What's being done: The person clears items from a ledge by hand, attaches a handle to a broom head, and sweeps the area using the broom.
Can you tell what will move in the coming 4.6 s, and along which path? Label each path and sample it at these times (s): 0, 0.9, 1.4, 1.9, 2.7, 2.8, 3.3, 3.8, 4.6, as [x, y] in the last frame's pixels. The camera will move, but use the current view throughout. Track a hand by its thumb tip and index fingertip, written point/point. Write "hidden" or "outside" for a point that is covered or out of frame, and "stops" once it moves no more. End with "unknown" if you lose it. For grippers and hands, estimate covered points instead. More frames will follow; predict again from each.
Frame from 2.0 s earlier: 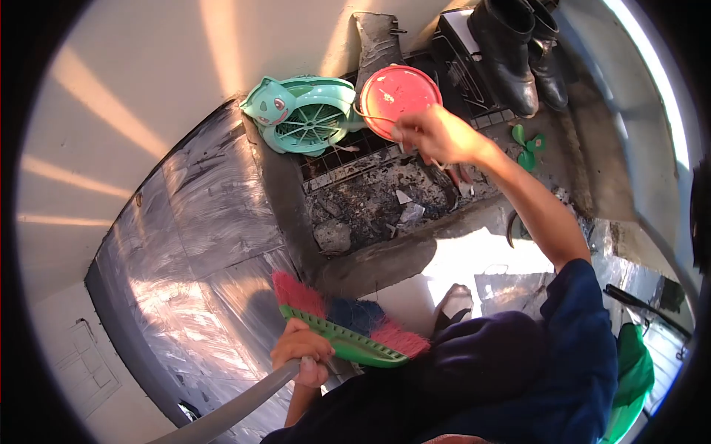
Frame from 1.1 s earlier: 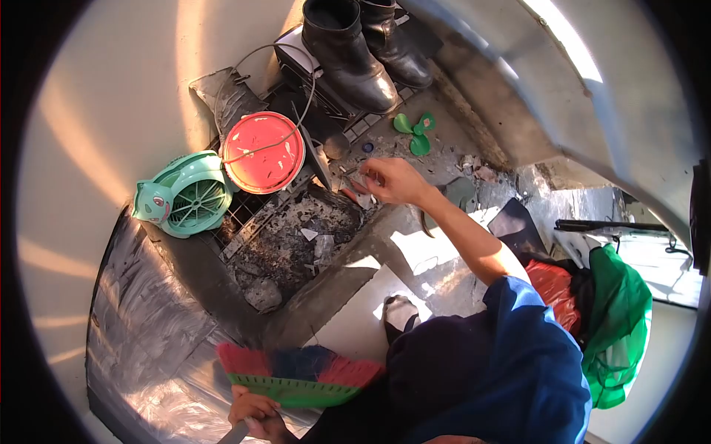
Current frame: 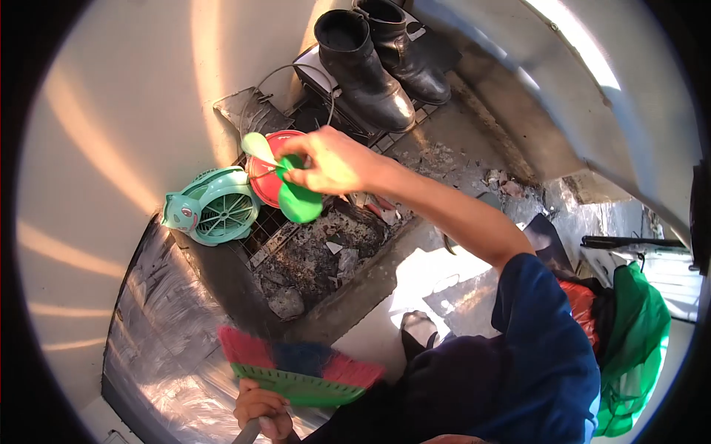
green broom with pink and blue bristles and gray handle: [292, 385] [310, 389] [328, 373] [332, 375] [324, 364] [318, 367] [290, 378] [300, 348] [270, 326]
green plastic fan blade: [287, 175] [312, 120] stops
gray-green flip-flop: [480, 209] [472, 224] [522, 199] [524, 216] [499, 229] [499, 207] [452, 40] hidden hidden
small yellowish round object: hidden hidden hidden hidden hidden hidden hidden [475, 284] [452, 307]
left hand: [263, 419]/[273, 413] [278, 428]/[280, 422] [289, 404]/[294, 402] [292, 408]/[296, 404] [285, 394]/[287, 387] [277, 395]/[280, 389] [261, 406]/[265, 400] [237, 374]/[245, 367] [211, 364]/[218, 354]
right hand: [293, 171]/[284, 153] [480, 213]/[487, 202] [544, 192]/[533, 202] [535, 213]/[529, 221] [509, 228]/[510, 232] [510, 198]/[514, 203] [434, 5]/[448, 9] [544, 231]/[543, 228] [441, 309]/[443, 304]

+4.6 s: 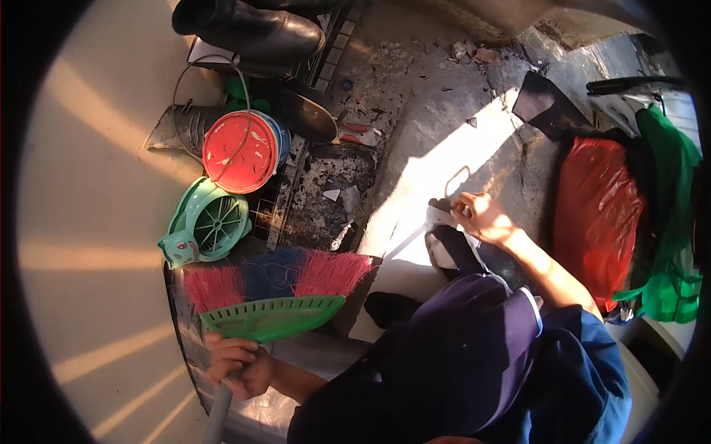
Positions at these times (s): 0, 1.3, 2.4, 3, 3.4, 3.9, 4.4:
green broom with pink and blue bristles and gray handle: [270, 317] [275, 304] [255, 307] [257, 324] [257, 319] [263, 315] [264, 315]
red-handled pliers: [355, 133] [355, 133] [355, 133] [355, 133] [351, 137] outside hidden
small yellowish round object: [465, 210] [531, 291] hidden hidden hidden hidden hidden
left hand: [231, 379]/[236, 366] [219, 367]/[219, 354] [225, 304]/[240, 313] [228, 320]/[249, 332] [240, 329]/[259, 339] [252, 324]/[269, 334] [263, 315]/[269, 323]
right hand: [458, 215]/[459, 208] [523, 299]/[533, 292] [260, 375]/[217, 332] [383, 170]/[380, 164] [376, 159]/[372, 149] outside [207, 303]/[150, 272]

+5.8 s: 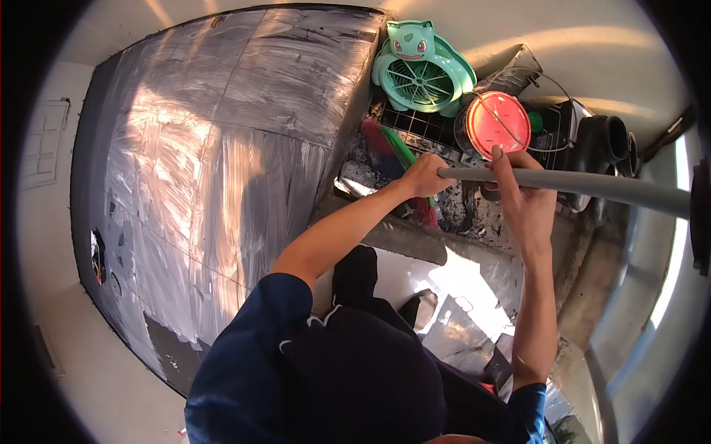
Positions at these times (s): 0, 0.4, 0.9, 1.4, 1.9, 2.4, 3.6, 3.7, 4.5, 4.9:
green broom with pink and blue bristles and gray handle: [411, 164] [429, 168] [432, 163] [428, 155] [450, 171] [430, 139] [461, 174] [462, 176] [470, 179] [473, 182]
left hand: [453, 182]/[442, 183] [495, 193]/[482, 198] [470, 192]/[459, 191] [486, 191]/[474, 195] [480, 216]/[469, 214] [467, 203]/[456, 199] [362, 193]/[363, 164] [361, 194]/[363, 163] [353, 199]/[365, 178] [362, 196]/[365, 176]
right hand: [496, 157]/[493, 173] [578, 153]/[563, 176] [520, 162]/[516, 184] [579, 172]/[564, 193] [534, 221]/[531, 232] [545, 223]/[545, 231] [508, 275]/[517, 267] [507, 279]/[517, 270] [526, 284]/[536, 279] [529, 289]/[540, 286]

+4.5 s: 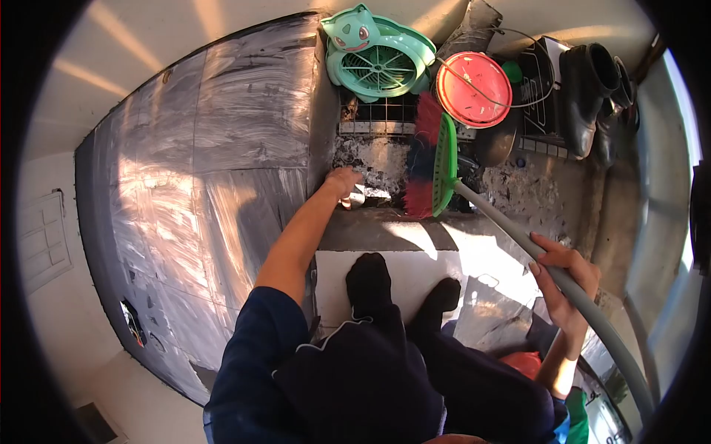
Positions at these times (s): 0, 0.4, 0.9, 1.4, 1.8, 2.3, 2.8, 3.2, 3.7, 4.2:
green broom with pink and blue bristles and gray handle: [446, 166] [450, 168] [437, 166] [390, 169] [374, 162] [387, 160] [424, 163] [367, 163] [437, 173] [371, 162]
gray stone: [350, 191] [353, 190] [371, 163] [298, 165] [272, 187] [312, 184] [277, 181] [265, 197] stops
left hand: [350, 205]/[356, 180] [357, 200]/[355, 179] [377, 165]/[356, 144] [285, 157]/[291, 151] [256, 180]/[258, 178] [292, 190]/[296, 174] [254, 181]/[260, 172] [249, 193]/[253, 190] [249, 196]/[251, 199] [250, 194]/[248, 198]
right hand: [534, 268]/[544, 261] [540, 272]/[550, 266] [532, 258]/[543, 253] [495, 237]/[504, 237] [437, 247]/[442, 243] [481, 253]/[492, 248] [510, 251]/[516, 247] [451, 243]/[459, 239] [515, 256]/[522, 256] [444, 236]/[450, 233]

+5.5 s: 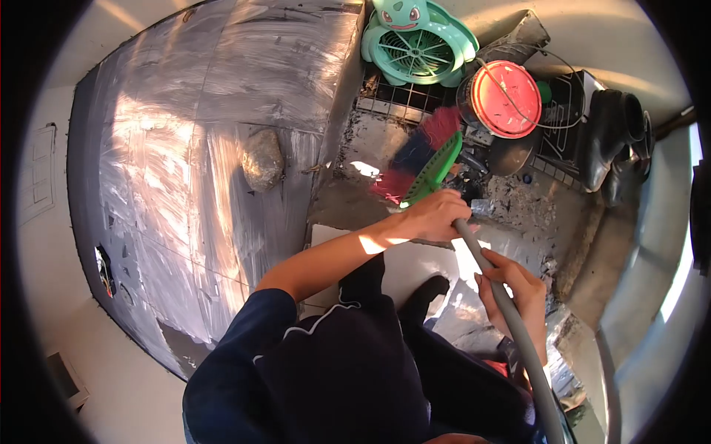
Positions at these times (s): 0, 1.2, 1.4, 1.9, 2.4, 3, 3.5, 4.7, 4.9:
green broom with pink and blue bristles and gray handle: [433, 172] [419, 168] [466, 187] [518, 235] [527, 214] [527, 222] [536, 230] [486, 200] [476, 209]
left hand: [462, 233]/[460, 223] [460, 208]/[458, 200] [495, 233]/[495, 224] [541, 292]/[545, 281] [528, 264]/[512, 260] [533, 274]/[532, 272] [551, 311]/[550, 308] [488, 257]/[488, 255] [486, 255]/[483, 252]
right hand: [484, 281]/[494, 278] [568, 279]/[564, 266] [585, 308]/[584, 297] [628, 389]/[616, 387] [586, 424]/[588, 405] [608, 339]/[606, 344] outside/[596, 442] [597, 374]/[593, 375] [571, 341]/[573, 338]

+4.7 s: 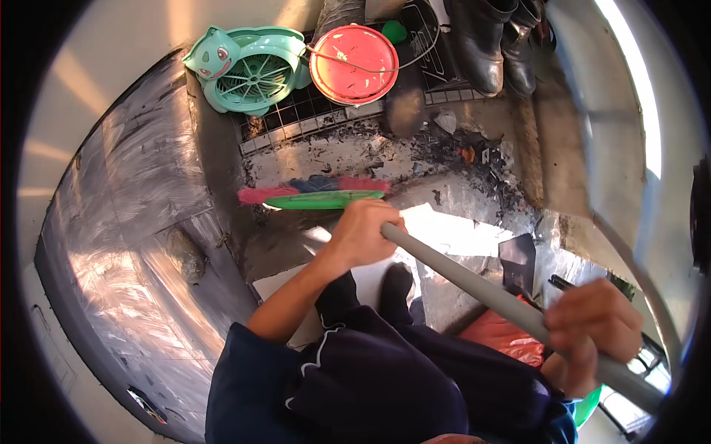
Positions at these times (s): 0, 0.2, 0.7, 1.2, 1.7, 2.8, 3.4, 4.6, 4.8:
green broom with pink and blue bristles and gray handle: [328, 200] [349, 202] [409, 199] [299, 172] [308, 177] [324, 172] [317, 162] [328, 169] [318, 169]
left hand: [399, 234]/[396, 233] [411, 226]/[406, 225] [497, 268]/[490, 265] [367, 187]/[352, 199] [378, 197]/[364, 206] [387, 205]/[387, 204] [392, 193]/[384, 196] [389, 197]/[382, 199] [378, 197]/[370, 199]
right hand: [563, 339]/[560, 340] [508, 306]/[510, 301] unknown

